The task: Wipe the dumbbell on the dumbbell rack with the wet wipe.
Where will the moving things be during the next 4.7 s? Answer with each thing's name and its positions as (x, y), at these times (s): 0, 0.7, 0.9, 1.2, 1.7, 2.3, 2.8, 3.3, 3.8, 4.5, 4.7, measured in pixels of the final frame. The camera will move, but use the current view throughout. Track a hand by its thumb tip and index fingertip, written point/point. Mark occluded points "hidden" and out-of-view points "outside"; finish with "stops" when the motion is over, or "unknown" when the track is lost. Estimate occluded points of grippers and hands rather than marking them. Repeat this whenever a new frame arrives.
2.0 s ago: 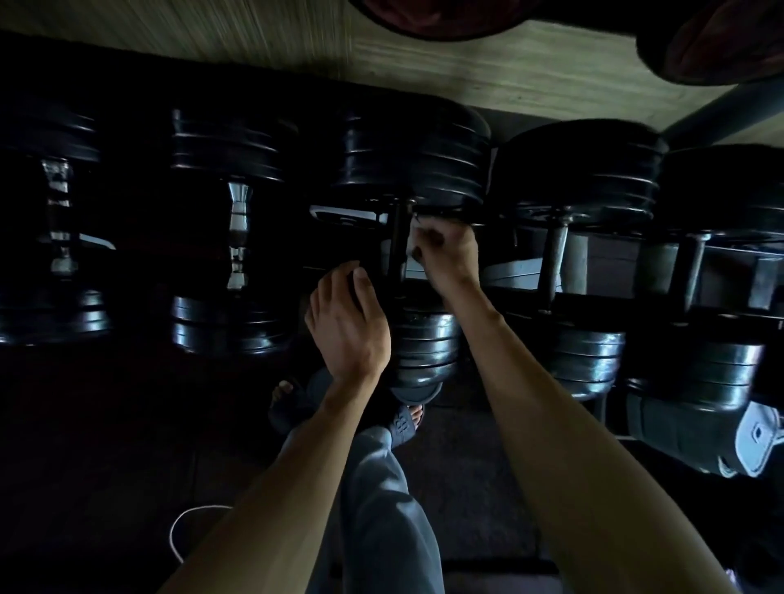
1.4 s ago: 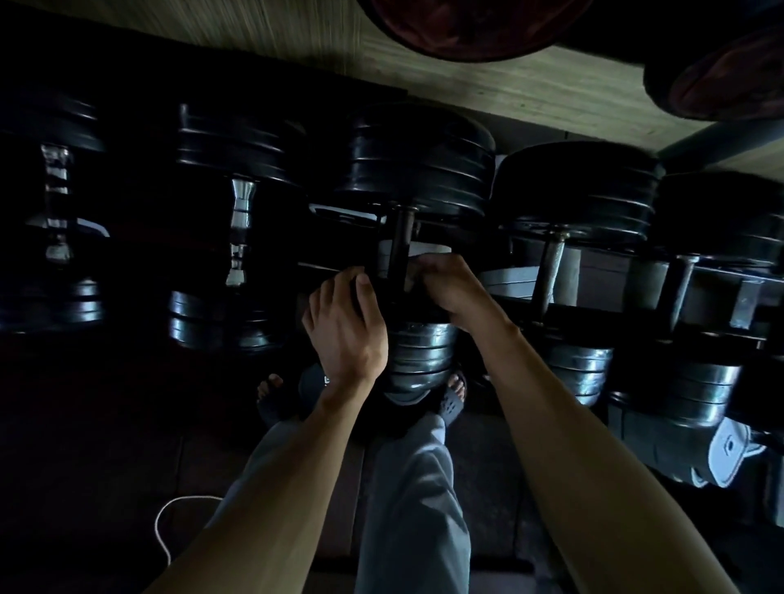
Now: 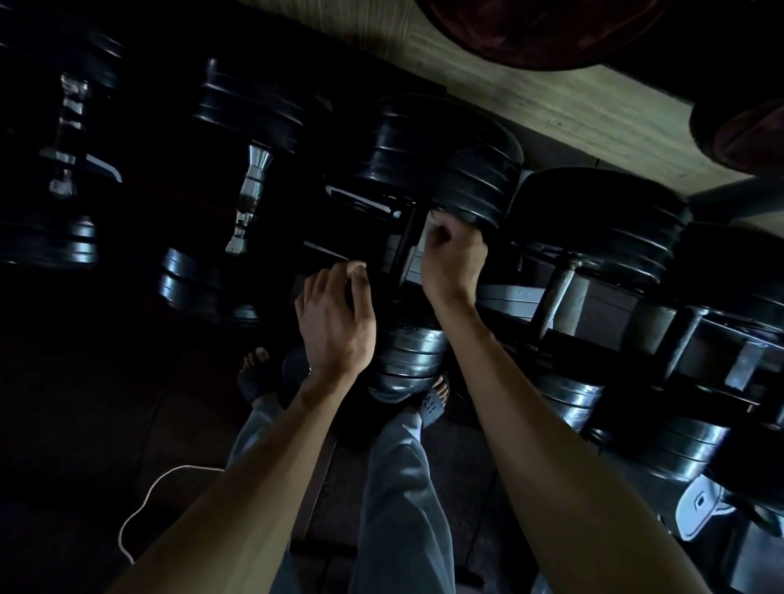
white wet wipe: (430, 230) (397, 280) (413, 249) (397, 226) (388, 248) (370, 266) (378, 261) hidden hidden (384, 275) (393, 256)
left hand: (356, 270)/(368, 268) (353, 271)/(363, 278) (345, 270)/(359, 267) (342, 271)/(356, 268) (318, 277)/(333, 267) stops
right hand: (441, 226)/(428, 227) (409, 289)/(389, 283) (415, 245)/(402, 237) (417, 258)/(396, 234) (398, 253)/(385, 249) (379, 275)/(371, 279) (379, 255)/(385, 263) (390, 252)/(393, 256) (369, 278)/(373, 285) (407, 290)/(377, 281) (415, 267)/(390, 259)

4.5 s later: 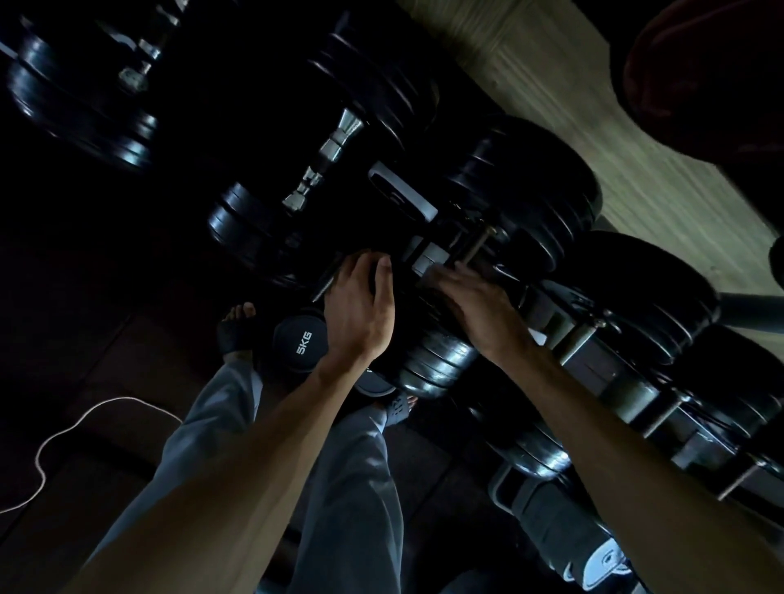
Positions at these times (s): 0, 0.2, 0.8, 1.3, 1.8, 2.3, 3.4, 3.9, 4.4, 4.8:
white wet wipe: (431, 277) (444, 262) (503, 315) (613, 363) (576, 370) (562, 379) (571, 379) (571, 391) (556, 388) (569, 327)
left hand: (380, 258)/(390, 262) (380, 259)/(390, 259) (441, 290)/(440, 275) (560, 380)/(547, 359) (556, 380)/(547, 364) (555, 380)/(547, 367) (554, 381)/(545, 374) (538, 371)/(530, 358) (523, 369)/(505, 349) (534, 371)/(516, 347)
right hand: (448, 298)/(422, 280) (461, 279)/(439, 263) (527, 319)/(520, 306) (622, 366)/(626, 365) (579, 373)/(567, 379) (567, 380)/(559, 392) (575, 393)/(562, 395) (574, 388)/(558, 390) (559, 397)/(546, 382) (592, 359)/(568, 325)

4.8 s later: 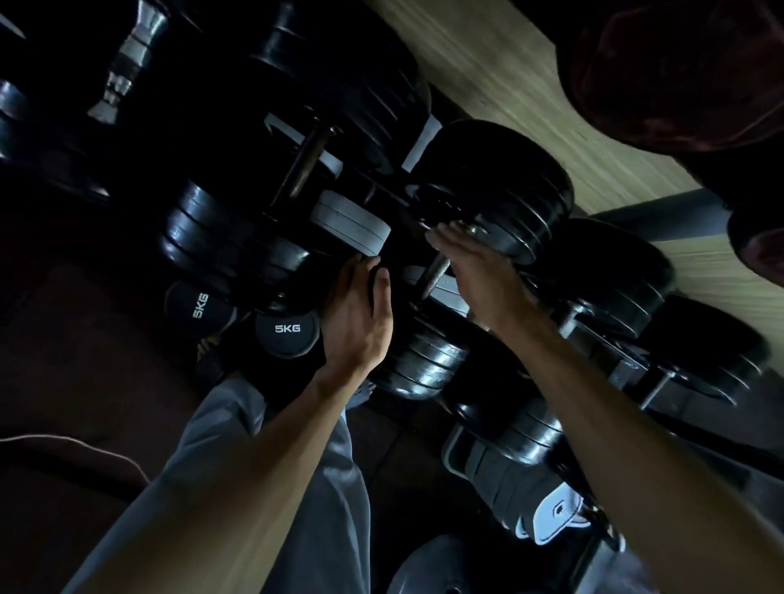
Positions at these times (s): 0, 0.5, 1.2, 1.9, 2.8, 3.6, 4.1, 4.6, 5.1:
white wet wipe: (436, 235) (444, 239) (423, 267) (410, 276) (403, 271) (586, 370) (560, 345) (551, 357) (559, 342)
left hand: (379, 272)/(379, 260) (380, 271)/(378, 259) (381, 270)/(381, 262) (379, 270)/(381, 265) (379, 271)/(382, 270) (544, 374)/(532, 347) (547, 367)/(524, 345) (541, 367)/(528, 349) (540, 366)/(528, 350)
right hand: (464, 267)/(434, 233) (459, 260)/(436, 239) (433, 280)/(422, 270) (405, 282)/(406, 286) (410, 270)/(413, 272) (594, 365)/(588, 364) (560, 347)/(551, 355) (550, 352)/(547, 367) (559, 341)/(558, 351)

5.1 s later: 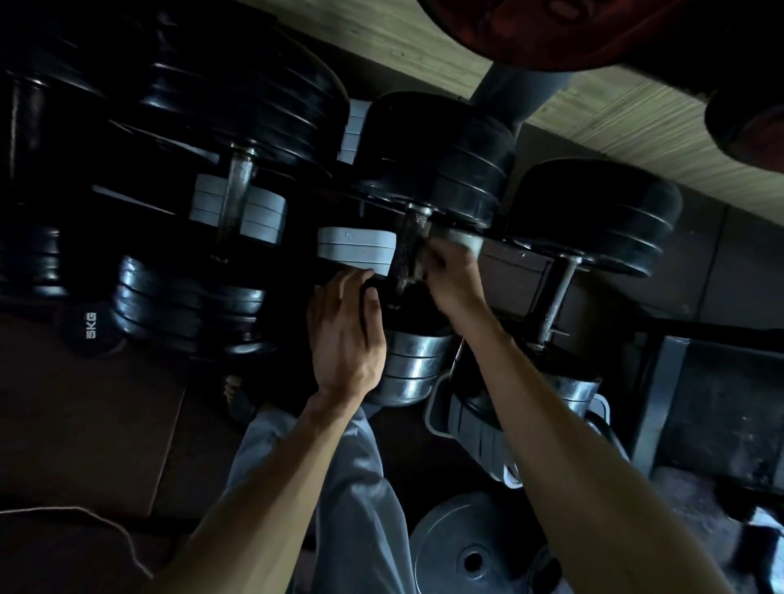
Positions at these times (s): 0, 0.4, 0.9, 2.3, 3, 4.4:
white wet wipe: (421, 258) (418, 281) (423, 262) (428, 240) (384, 237) (378, 260)
left hand: (367, 288)/(369, 274) (368, 289)/(370, 276) (368, 290)/(370, 276) (341, 288)/(344, 278) stops
right hand: (426, 257)/(418, 268) (418, 277)/(408, 286) (427, 259)/(415, 268) (437, 240)/(425, 217) (401, 251)/(380, 237) (372, 256)/(398, 256)

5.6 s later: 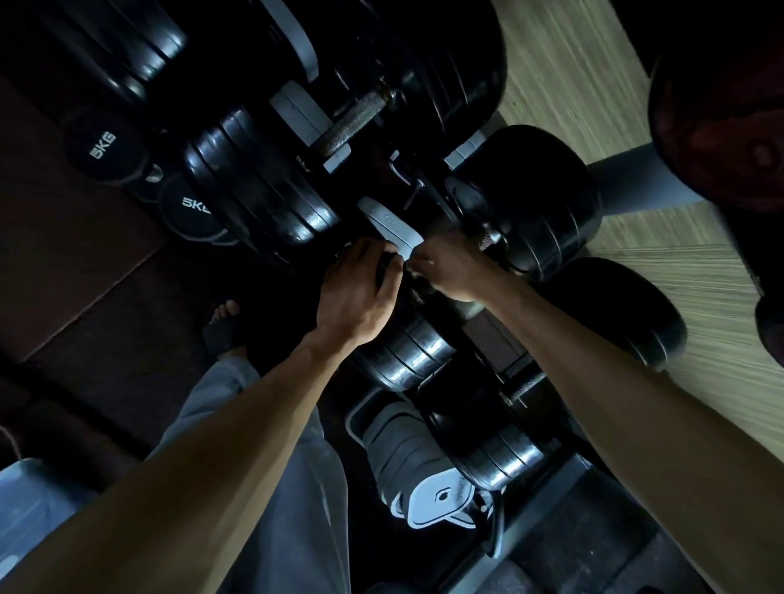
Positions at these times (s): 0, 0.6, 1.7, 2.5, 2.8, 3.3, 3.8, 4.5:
white wet wipe: (413, 266) (463, 274) (542, 388) (552, 382) (579, 373) (570, 378) (575, 386) (549, 353)
left hand: (396, 258)/(394, 255) (397, 263)/(393, 260) (509, 374)/(508, 361) (506, 375)/(506, 366) (509, 375)/(506, 363) (517, 384)/(508, 367) (516, 385)/(499, 362) (503, 383)/(488, 363)
right hand: (410, 262)/(423, 284) (478, 260)/(459, 268) (545, 382)/(535, 396) (557, 389)/(542, 387) (588, 375)/(571, 380) (575, 383)/(562, 388) (586, 397)/(576, 383) (538, 373)/(532, 366)

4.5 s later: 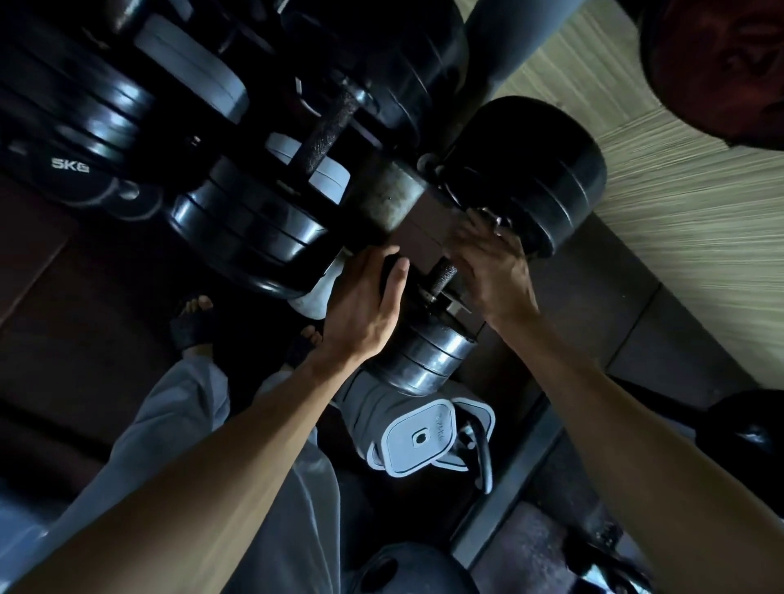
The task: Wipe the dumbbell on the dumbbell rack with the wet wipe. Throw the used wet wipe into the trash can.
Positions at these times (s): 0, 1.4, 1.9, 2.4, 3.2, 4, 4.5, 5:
white wet wipe: (461, 229) (437, 238) (415, 273) (465, 234) (483, 246) (458, 279) (496, 337) (481, 555)
right hand: (453, 255)/(446, 250) (436, 244)/(447, 252) (407, 267)/(415, 288) (479, 226)/(466, 230) (498, 248)/(476, 257) (466, 287)/(447, 287) (516, 344)/(507, 325) outside/(507, 573)

